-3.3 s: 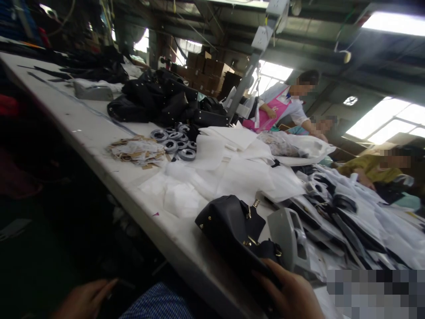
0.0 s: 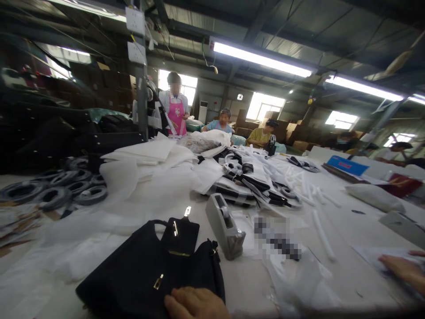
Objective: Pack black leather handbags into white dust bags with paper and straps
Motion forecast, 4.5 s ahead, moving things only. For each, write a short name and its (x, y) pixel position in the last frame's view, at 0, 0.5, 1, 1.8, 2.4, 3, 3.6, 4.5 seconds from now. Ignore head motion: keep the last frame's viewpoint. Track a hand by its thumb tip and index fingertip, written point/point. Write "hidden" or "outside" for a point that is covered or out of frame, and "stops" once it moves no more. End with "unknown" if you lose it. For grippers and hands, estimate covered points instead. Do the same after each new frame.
black leather handbag with gold hardware: (159, 275) (165, 266) (186, 250) (172, 270) (175, 267) (175, 275) (176, 270) (176, 270)
small metal thread snips: hidden hidden (173, 214) (155, 317) outside outside hidden hidden

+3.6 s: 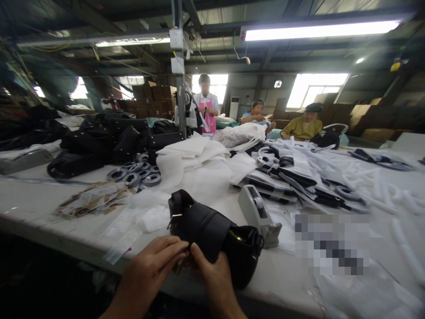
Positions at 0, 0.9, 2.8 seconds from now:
left hand: (182, 256)/(187, 247) (186, 250)/(187, 260) (113, 310)/(122, 312)

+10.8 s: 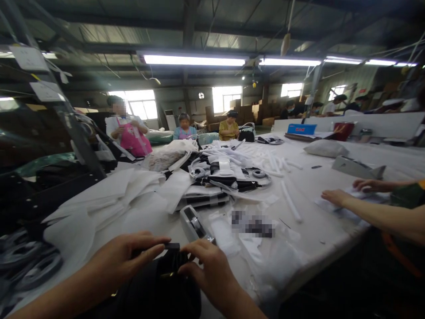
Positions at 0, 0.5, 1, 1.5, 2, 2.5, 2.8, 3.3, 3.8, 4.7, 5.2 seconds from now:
black leather handbag with gold hardware: (159, 291) (165, 302) (166, 309) (158, 311) (158, 311) (163, 310) (158, 314) (155, 317) outside (127, 316) (130, 318)
black leather strap with buckle: (168, 249) (160, 263) (172, 264) (169, 266) (170, 267) (171, 267) (168, 272) (168, 273) (164, 283) (183, 283) (165, 282)
left hand: (164, 248)/(171, 244) (168, 268)/(178, 259) (169, 270)/(180, 263) (170, 275)/(178, 268) (169, 274)/(177, 263) (172, 271)/(178, 267) (170, 277)/(175, 274) (169, 277)/(173, 269) (165, 290)/(173, 281) (157, 289)/(163, 278) (160, 289)/(166, 277)
right hand: (179, 271)/(178, 254) (176, 274)/(179, 255) (172, 278)/(176, 258) (170, 283)/(176, 262) (176, 281)/(180, 261) (177, 282)/(178, 264) (171, 287)/(173, 268) (172, 286)/(176, 272) (172, 283)/(172, 282) (231, 282)/(231, 288) (190, 296)/(185, 275)

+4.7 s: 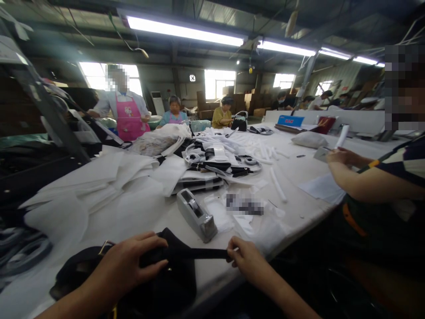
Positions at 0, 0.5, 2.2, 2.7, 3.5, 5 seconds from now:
black leather handbag with gold hardware: (136, 284) (140, 286) (141, 278) (145, 267) (145, 274) (145, 282)
black leather strap with buckle: (186, 253) (170, 254) (171, 244) (174, 237) (162, 248) (155, 256)
right hand: (228, 251)/(229, 255) (194, 263)/(189, 247) (174, 257)/(172, 254) (168, 269)/(176, 242) (173, 251)/(171, 243) (170, 262)/(171, 249)

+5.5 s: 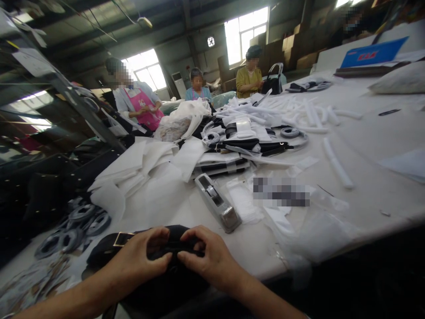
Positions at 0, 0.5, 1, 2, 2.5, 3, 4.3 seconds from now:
black leather handbag with gold hardware: (151, 275) (147, 276) (148, 276) (156, 274) (153, 267) (156, 259) (156, 259)
black leather strap with buckle: (166, 249) (166, 249) (167, 248) (167, 244) outside outside (138, 222)
left hand: (169, 256)/(172, 240) (168, 261)/(174, 241) (170, 257)/(174, 240) (173, 253)/(179, 237) (87, 289)/(108, 258) unknown
right hand: (180, 258)/(181, 242) (179, 260)/(180, 243) (179, 258)/(181, 241) (181, 252)/(184, 238) (159, 249)/(154, 228) (43, 255)/(96, 227) (138, 242)/(161, 226)

